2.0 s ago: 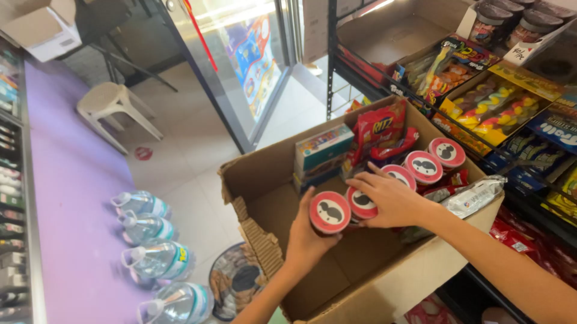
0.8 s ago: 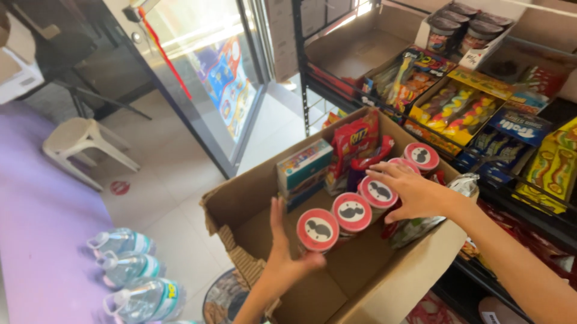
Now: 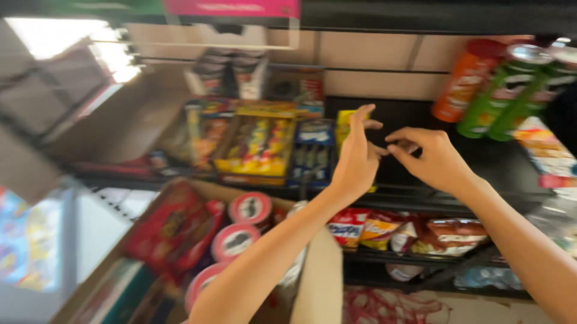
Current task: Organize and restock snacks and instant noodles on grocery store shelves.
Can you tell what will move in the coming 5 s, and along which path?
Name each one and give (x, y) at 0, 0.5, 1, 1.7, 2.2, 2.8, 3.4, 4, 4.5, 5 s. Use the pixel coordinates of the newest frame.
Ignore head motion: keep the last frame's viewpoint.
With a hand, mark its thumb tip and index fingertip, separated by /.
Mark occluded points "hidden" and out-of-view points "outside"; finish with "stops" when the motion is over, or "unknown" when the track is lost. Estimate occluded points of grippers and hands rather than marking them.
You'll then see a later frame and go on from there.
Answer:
green Pringles can: (500, 95) (500, 95) (476, 66) (435, 73) (431, 69) (444, 77) hidden hidden outside outside
green Pringles can: (534, 97) (534, 97) (534, 97) (513, 67) (467, 82) (552, 87) hidden hidden hidden hidden
left hand: (369, 148)/(370, 106) (466, 82)/(455, 55) (471, 82)/(452, 45) (462, 59)/(427, 32) (451, 57)/(415, 28) (436, 108)/(419, 51) (368, 204)/outside unknown
right hand: (393, 149)/(390, 138) (476, 82)/(506, 51) (477, 54)/(511, 39) (525, 43)/(560, 15) (468, 101)/(467, 63) (510, 149)/(535, 70) (508, 137)/outside unknown

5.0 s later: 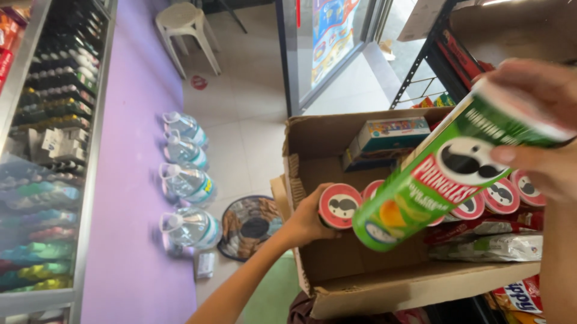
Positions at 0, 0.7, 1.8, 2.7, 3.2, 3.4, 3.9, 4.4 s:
green Pringles can: (339, 209) (331, 226) stops
green Pringles can: (455, 167) (462, 156) (450, 170) (453, 167) (463, 167) (470, 172) stops
red Pringles can: (466, 207) (466, 207) (476, 221) (472, 200) (482, 200) (497, 213) stops
left hand: (341, 235)/(340, 188) (384, 171)/(387, 155) (437, 195)/(448, 145) (435, 188)/(450, 149) (451, 177)/(465, 154) (460, 179)/(478, 151) (543, 218)/(511, 207) outside
right hand: (484, 151)/(499, 71) (451, 156)/(484, 114) (459, 240)/(459, 188) (453, 229)/(459, 173) (451, 231)/(467, 177) (480, 216)/(495, 179) (545, 250)/(552, 240) outside

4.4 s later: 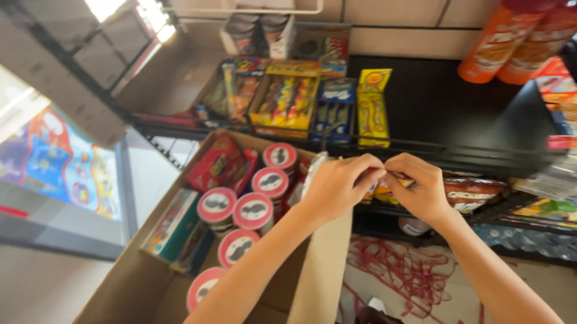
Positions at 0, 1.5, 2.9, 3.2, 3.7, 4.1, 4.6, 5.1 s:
orange Pik-Nik canister: (494, 43) outside outside outside hidden hidden hidden outside
orange Pik-Nik canister: (536, 47) (536, 47) outside outside hidden hidden outside outside
left hand: (383, 174)/(377, 171) (522, 22)/outside (494, 14)/(417, 5) (496, 51)/(395, 30) unknown
right hand: (385, 173)/(386, 166) outside (512, 16)/(558, 1) (550, 63)/outside unknown

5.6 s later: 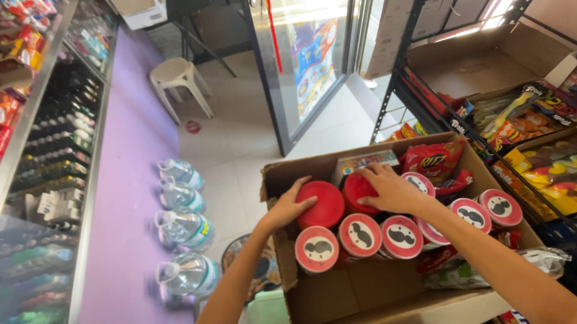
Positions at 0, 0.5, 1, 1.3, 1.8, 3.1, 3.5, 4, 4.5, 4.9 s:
orange Pik-Nik canister: (318, 206) (325, 202) (305, 205) (297, 194) (282, 184) stops
orange Pik-Nik canister: (361, 193) (356, 192) (355, 196) (348, 197) (329, 194) (333, 201) (337, 183) stops
teal snack box: (365, 164) (365, 164) (365, 164) (365, 164) (365, 164) (415, 190) (406, 212) (402, 216) (421, 162) (430, 156)
blue and yellow snack box: hidden hidden hidden hidden hidden (369, 174) (369, 174) (366, 163) (364, 154) (412, 120)
left hand: (315, 199)/(311, 177) (337, 224)/(334, 182) (318, 219)/(319, 180) (311, 208)/(307, 169) (322, 206)/(321, 158) (339, 217)/(345, 175) (360, 187)/(378, 179) (366, 169)/(365, 171) (367, 169)/(356, 155) (413, 126)/(392, 119)
right hand: (360, 201)/(356, 168) (356, 212)/(347, 170) (358, 219)/(344, 176) (354, 218)/(339, 176) (333, 202)/(318, 168) (418, 203)/(404, 171) (421, 222)/(389, 189) (408, 234)/(382, 197) (426, 182)/(424, 141) (445, 158)/(426, 138)

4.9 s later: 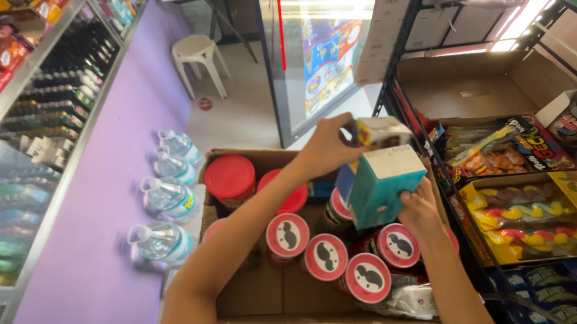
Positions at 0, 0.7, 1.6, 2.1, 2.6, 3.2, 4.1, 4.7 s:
green Pringles can: (216, 232) (216, 232) (216, 232) (216, 232) (216, 232) (216, 232) (210, 235) (192, 227)
red Pringles can: (287, 238) (287, 238) (287, 238) (287, 238) (287, 238) (287, 238) (287, 238) (293, 254)
teal snack box: (386, 187) (410, 204) (413, 200) (500, 226) (423, 204) (428, 203) (446, 206) (452, 216)
blue and yellow snack box: (371, 144) (385, 170) (383, 169) (466, 175) (384, 178) (387, 177) (405, 178) (413, 184)
blue and yellow snack box: (320, 190) hidden (324, 168) (356, 228) (352, 256) stops
left hand: (372, 151)/(355, 138) (345, 197)/(342, 188) (315, 176)/(313, 162) (358, 215)/(348, 205) (299, 212)/(308, 170) (298, 199)/(315, 168) (237, 236)/(252, 200) (297, 269)/(334, 234)
right hand: (406, 193)/(396, 166) (435, 210)/(418, 176) (447, 197)/(421, 169) (467, 163)/(433, 153) (454, 181)/(424, 167) (458, 183)/(425, 167) (473, 188)/(441, 172) (491, 195)/(453, 184)

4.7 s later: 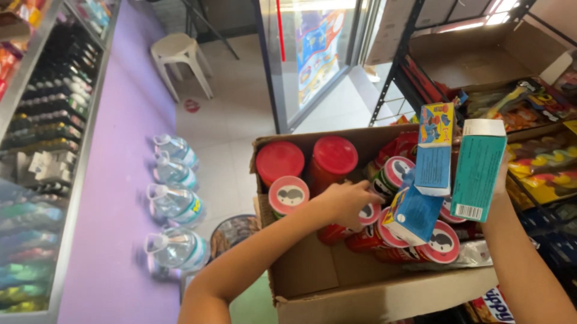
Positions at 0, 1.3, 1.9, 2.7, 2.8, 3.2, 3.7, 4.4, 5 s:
red Pringles can: (353, 221) (308, 192) stops
red Pringles can: (377, 234) (377, 234) (390, 243) (318, 244) (305, 244) (278, 242) (258, 251) stops
red Pringles can: (431, 245) (431, 245) (431, 245) (431, 245) (431, 245) (431, 245) (421, 254) (321, 235) (318, 239)
teal snack box: (478, 170) (519, 190) (494, 205) (421, 198) (400, 198) (385, 197) (416, 196) (398, 198) (382, 194)
blue and yellow snack box: (435, 149) (473, 156) (455, 174) (376, 172) (357, 178) (345, 177) (372, 173) (355, 182) (341, 176)
blue and yellow snack box: (414, 214) (424, 203) (453, 205) stops
left hand: (356, 234)/(383, 199) (425, 205)/(403, 154) (427, 208)/(428, 178) (316, 268)/(331, 218) (300, 266)/(316, 221) (281, 259)/(291, 212) (417, 265)/(415, 239) (323, 260)/(312, 208) (314, 268)/(327, 221)
right hand: (508, 148)/(471, 144) (571, 175)/(528, 149) (536, 188)/(494, 175) (444, 179)/(421, 166) (422, 176)/(396, 170) (406, 177)/(381, 171) (440, 177)/(416, 166) (418, 175)/(396, 174) (402, 171)/(377, 167)

